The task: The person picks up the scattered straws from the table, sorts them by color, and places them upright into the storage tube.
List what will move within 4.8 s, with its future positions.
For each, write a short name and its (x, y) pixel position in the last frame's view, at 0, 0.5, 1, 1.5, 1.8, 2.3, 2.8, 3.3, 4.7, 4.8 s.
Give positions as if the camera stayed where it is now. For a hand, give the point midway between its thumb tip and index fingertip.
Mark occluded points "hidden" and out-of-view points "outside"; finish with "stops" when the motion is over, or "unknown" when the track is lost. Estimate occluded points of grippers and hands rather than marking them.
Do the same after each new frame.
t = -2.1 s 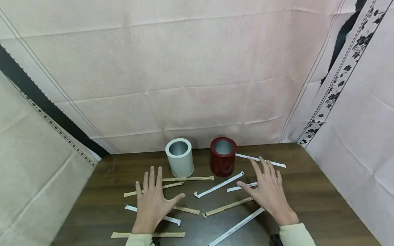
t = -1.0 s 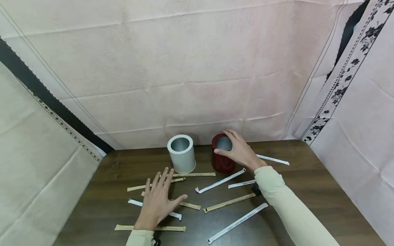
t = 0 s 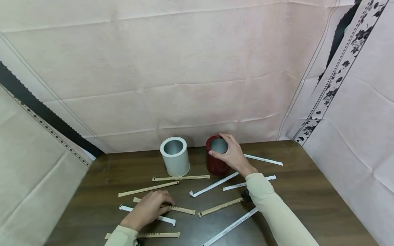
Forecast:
brown paper-wrapped straw: (165, 206) (165, 204) (175, 181) (193, 147) (199, 132) (205, 124) (209, 139) (211, 144) stops
left hand: (172, 208) (172, 205) (179, 182) (194, 148) (198, 125) (202, 120) (205, 135) (206, 142) (154, 187) (155, 188)

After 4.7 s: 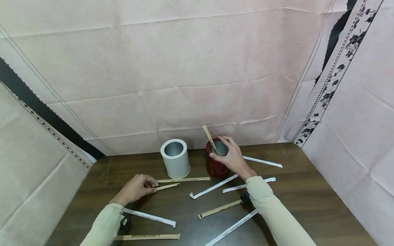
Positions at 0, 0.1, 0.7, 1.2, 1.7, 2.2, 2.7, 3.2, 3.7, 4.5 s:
brown paper-wrapped straw: (151, 189) (152, 189) (154, 185) (168, 165) (181, 138) (199, 127) (210, 142) (211, 150) stops
left hand: (155, 189) (156, 189) (158, 185) (168, 164) (181, 136) (195, 122) (205, 139) (207, 149) (198, 154) (192, 181)

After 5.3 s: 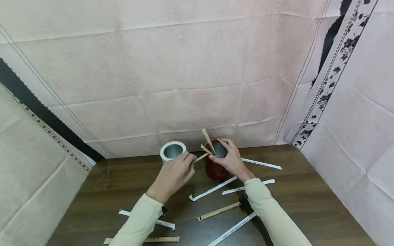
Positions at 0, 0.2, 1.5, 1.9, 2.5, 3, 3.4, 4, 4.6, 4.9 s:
brown paper-wrapped straw: (190, 164) (193, 148) (225, 142) (222, 147) stops
brown paper-wrapped straw: (223, 209) (223, 209) (223, 209) (223, 209) (223, 209) (227, 211) (212, 210) (210, 145) (226, 146) (225, 153)
left hand: (192, 162) (193, 148) (226, 139) (216, 140) (219, 198) (229, 210) (211, 209) (211, 150) (225, 148) (224, 153)

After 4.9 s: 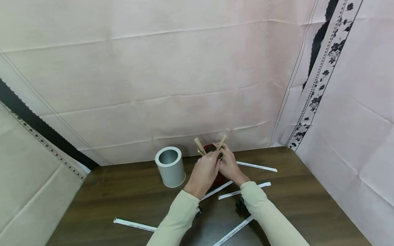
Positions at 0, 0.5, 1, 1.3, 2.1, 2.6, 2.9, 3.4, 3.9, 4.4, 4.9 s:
brown paper-wrapped straw: (134, 245) (134, 245) (134, 245) outside (155, 237) (177, 171) (191, 137) (206, 134) (210, 147) stops
left hand: (219, 156) (203, 172) (151, 231) (144, 245) (160, 235) (180, 164) (192, 130) (205, 126) (209, 142) (198, 127) (169, 141)

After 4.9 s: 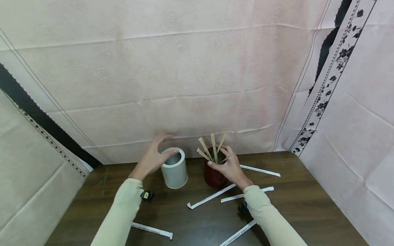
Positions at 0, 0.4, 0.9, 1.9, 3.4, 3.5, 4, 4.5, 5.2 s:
white paper-wrapped straw: (243, 195) (243, 195) (243, 195) (243, 195) (229, 172) (222, 165) (182, 139) (164, 151) (165, 167)
left hand: (174, 142) (179, 155) (179, 156) (178, 156) stops
right hand: (210, 154) (210, 153) (210, 152) (244, 179) (225, 173) (219, 167) (179, 140) (161, 151) (170, 158)

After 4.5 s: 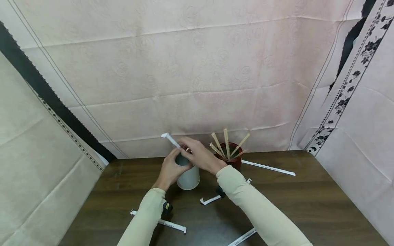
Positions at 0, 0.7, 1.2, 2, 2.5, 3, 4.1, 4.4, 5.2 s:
white paper-wrapped straw: (179, 147) (178, 163) stops
white paper-wrapped straw: (246, 236) (246, 236) (246, 236) (244, 229) (225, 182) (190, 132) (182, 156) stops
white paper-wrapped straw: (217, 197) (217, 197) (217, 197) (217, 197) (217, 197) (217, 197) (217, 197) (217, 197) (230, 196)
right hand: (175, 147) (185, 154) (228, 178) (245, 229) (224, 184) (188, 135) (199, 157) (222, 172) (231, 196)

